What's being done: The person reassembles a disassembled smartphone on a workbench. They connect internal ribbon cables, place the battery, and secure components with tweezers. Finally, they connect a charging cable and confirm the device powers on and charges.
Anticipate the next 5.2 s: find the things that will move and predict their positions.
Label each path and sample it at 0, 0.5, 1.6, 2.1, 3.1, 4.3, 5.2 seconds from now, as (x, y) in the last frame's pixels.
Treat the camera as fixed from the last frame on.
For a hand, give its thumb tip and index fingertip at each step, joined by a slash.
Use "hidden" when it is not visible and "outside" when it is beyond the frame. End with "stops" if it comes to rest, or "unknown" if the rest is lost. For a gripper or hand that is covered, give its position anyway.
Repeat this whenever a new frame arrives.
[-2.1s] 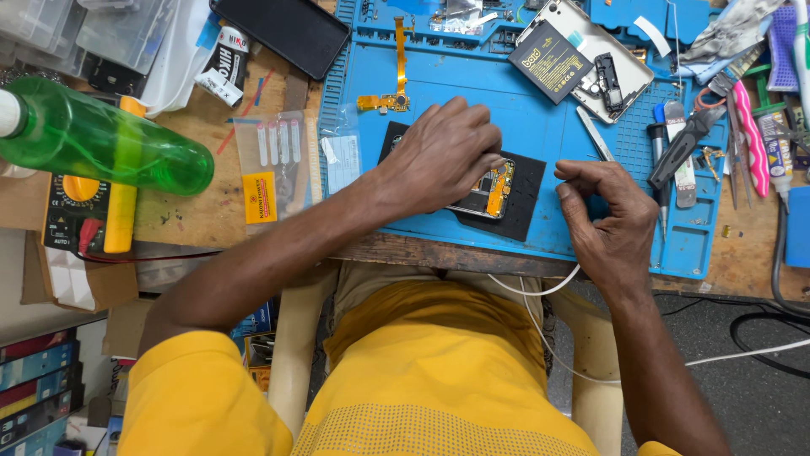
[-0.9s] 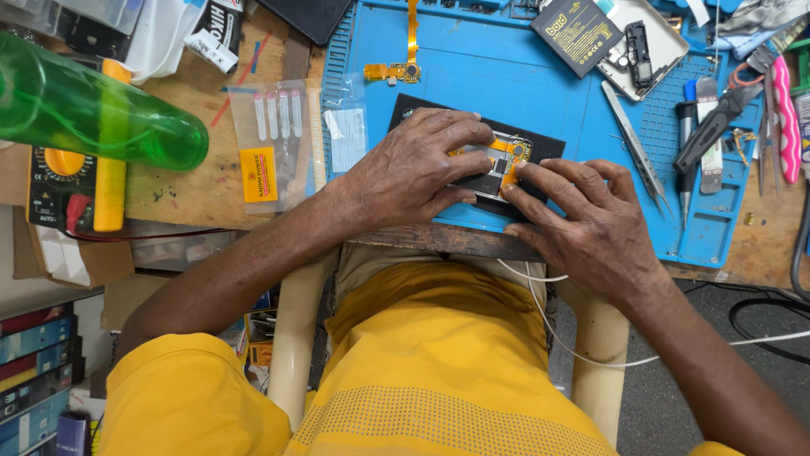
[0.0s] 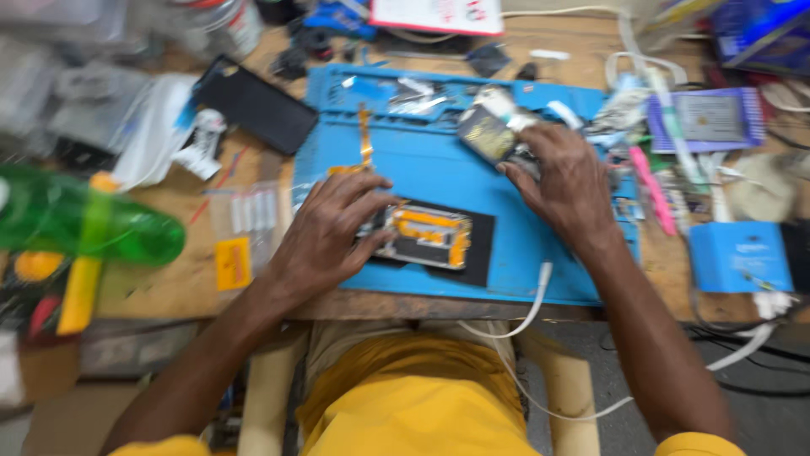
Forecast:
smartphone with open back: (418, 234) (394, 244) (401, 242) (419, 247) (415, 239) (414, 233) (414, 231)
black battery with yellow text: (487, 134) (502, 127) (505, 177) (538, 215) (439, 238) (415, 235) (413, 234)
left hand: (392, 237)/(393, 200) (370, 274)/(375, 220) (378, 262)/(380, 225) (463, 219)/(438, 214) (484, 314)/(486, 310) (377, 267)/(388, 212) (376, 263)/(381, 213)
right hand: (509, 168)/(524, 137) (505, 167)/(519, 110) (522, 223)/(531, 170) (552, 249)/(560, 202) (462, 263)/(443, 218) (436, 270)/(425, 233) (432, 268)/(424, 230)

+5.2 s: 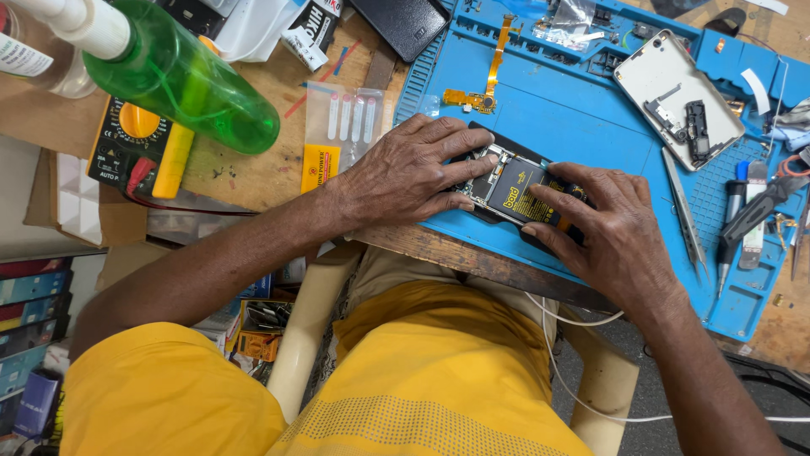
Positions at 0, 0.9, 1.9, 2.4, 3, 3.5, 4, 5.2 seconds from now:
left hand: (469, 211)/(490, 160) (470, 211)/(493, 164) (467, 211)/(486, 169) (467, 209)/(486, 165) (466, 210)/(482, 168) (468, 214)/(491, 169) (474, 215)/(503, 173) (472, 220)/(491, 168)
right hand: (528, 233)/(534, 191) (529, 250)/(532, 201) (528, 194)/(504, 170) (534, 191)/(500, 169) (538, 191)/(500, 172) (586, 184)/(557, 160) (610, 201)/(600, 177) (538, 187)/(507, 169)

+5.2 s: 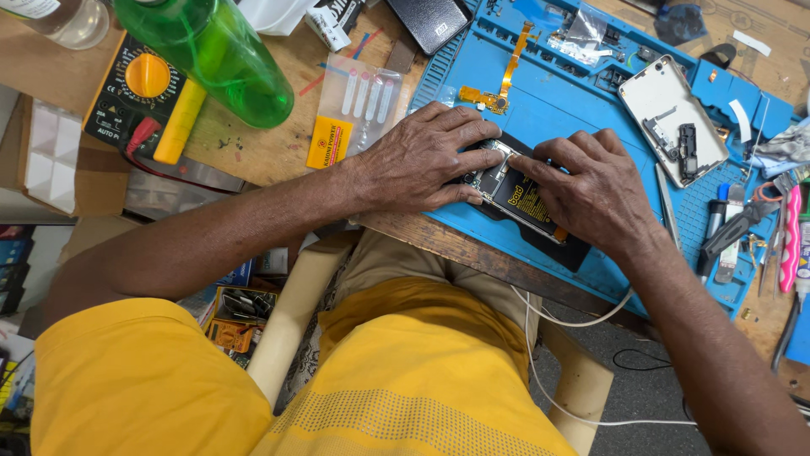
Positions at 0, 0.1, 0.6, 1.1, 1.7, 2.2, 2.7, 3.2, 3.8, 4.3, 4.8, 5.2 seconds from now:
smartphone with open back: (516, 189) (514, 188) (516, 191) (514, 190) (526, 195) (530, 196) (529, 195) (527, 198) (528, 198) (541, 178) (521, 219) (532, 216)
black battery with yellow text: (528, 199) (528, 199) (528, 199) (528, 199) (531, 198) (534, 200) (536, 201) (532, 203) (534, 202) (544, 179) (524, 216) (538, 210)
left hand: (478, 204)/(500, 156) (477, 203)/(499, 154) (474, 207)/(498, 158) (469, 208)/(498, 157) (475, 210)/(523, 139) (507, 172)/(513, 152) (507, 175)/(513, 156) (502, 178)/(516, 153) (523, 170)/(523, 161) (521, 154)/(521, 140) (544, 216)/(546, 202) (554, 199)/(561, 186)
right hand: (540, 180)/(513, 161) (539, 178)/(513, 159) (563, 180)/(526, 158) (551, 185)/(519, 157) (560, 207)/(566, 159) (562, 205)/(560, 163) (547, 170)/(545, 164) (551, 186)/(551, 162) (545, 201)/(542, 179) (585, 199)/(584, 174) (561, 224)/(567, 187) (594, 225)/(596, 210)

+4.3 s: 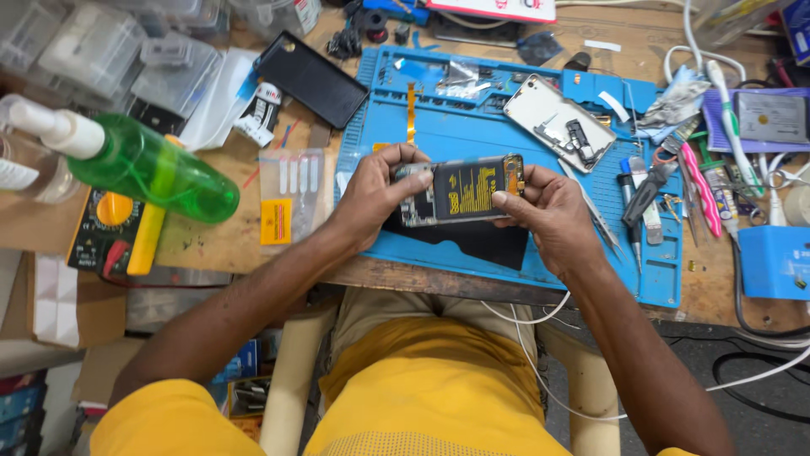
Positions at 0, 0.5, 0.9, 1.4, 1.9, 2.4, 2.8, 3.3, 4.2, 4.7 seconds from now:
smartphone with open back: (458, 191) (454, 231) (460, 225) (464, 205) (460, 213) (459, 206) stops
black battery with yellow text: (467, 191) (460, 228) (467, 219) (468, 199) (471, 212) (472, 203) stops
black and silver precision screwdriver: (632, 215) (632, 215) (632, 215) (632, 215) (632, 215) (632, 215) (632, 215) (632, 262) (621, 205) (670, 119)
left hand: (430, 176)/(431, 166) (467, 222)/(469, 209) (470, 205)/(477, 193) (457, 192)/(465, 168) (474, 204)/(476, 185) (451, 205)/(469, 164) (405, 248)/(407, 210) (394, 248)/(392, 212) (471, 224)/(491, 193) (442, 214)/(448, 175)
right hand: (499, 198)/(495, 178) (485, 225)/(484, 192) (512, 217)/(501, 203) (539, 213)/(529, 198) (632, 244)/(638, 228) (693, 225)/(702, 208) (625, 241)/(637, 235) (640, 288)/(651, 296) (621, 224)/(626, 170) (638, 144)/(727, 86)

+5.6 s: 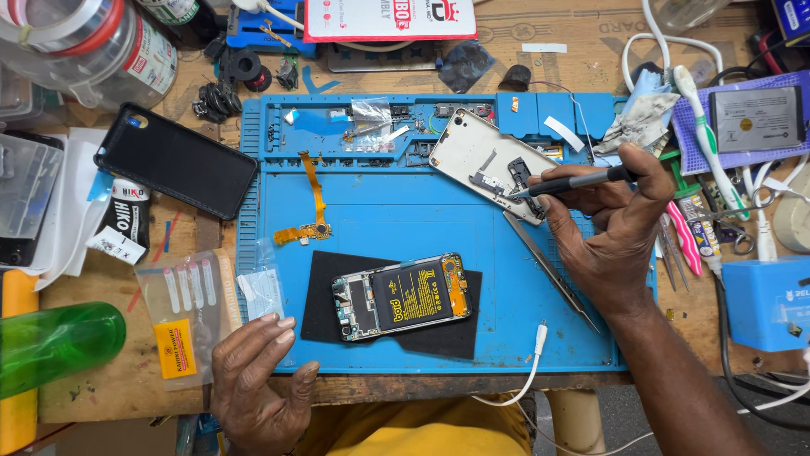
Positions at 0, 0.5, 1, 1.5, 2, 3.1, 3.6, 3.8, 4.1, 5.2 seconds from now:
black and silver precision screwdriver: (576, 182) (592, 190) (615, 193) (427, 300) (415, 302) (414, 308) (413, 310) (410, 316) (374, 372) (308, 409)
left hand: (322, 362)/(290, 336) (308, 358)/(276, 337) (321, 349)/(305, 329) (361, 385)/(352, 340) (360, 380)/(353, 337) (357, 366)/(358, 330) (355, 379)/(354, 338) (355, 382)/(354, 337) (353, 392)/(350, 346) (340, 390)/(345, 350)
right hand: (546, 198)/(616, 157) (565, 206)/(634, 163) (593, 203)/(685, 154) (422, 297)/(475, 239) (415, 298)/(465, 243) (418, 296)/(470, 245) (419, 297)/(467, 252) (415, 299)/(462, 256) (393, 331)/(419, 317) (349, 351)/(320, 316)

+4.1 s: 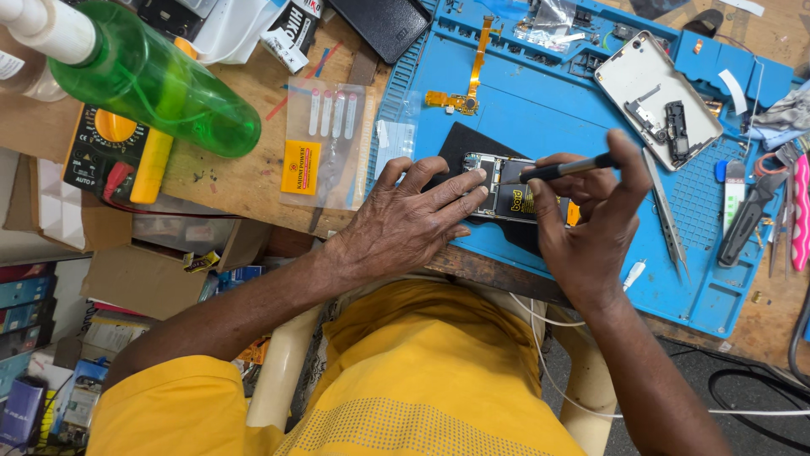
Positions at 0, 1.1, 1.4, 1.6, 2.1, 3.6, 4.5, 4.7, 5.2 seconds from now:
smartphone with open back: (519, 190) (519, 189) (517, 194) (517, 193) (516, 195) (604, 135) (565, 129) (564, 126) (520, 101)
black and silver precision screwdriver: (566, 168) (529, 160) (537, 165) (539, 167) (536, 171) (720, 279) stops
left hand: (462, 236)/(479, 192) (453, 229)/(477, 191) (460, 234)/(477, 195) (460, 235)/(480, 194) (468, 228)/(483, 147) (579, 178)/(583, 148) (557, 182)/(556, 178) (556, 182)/(554, 176) (528, 194)/(528, 175)
right hand: (538, 180)/(610, 143) (509, 173)/(527, 112) (504, 176)/(530, 112) (507, 178)/(530, 112) (509, 183)/(536, 120) (604, 179)/(610, 155) (597, 170)/(588, 142) (603, 163)/(595, 137) (677, 303)/(680, 294)

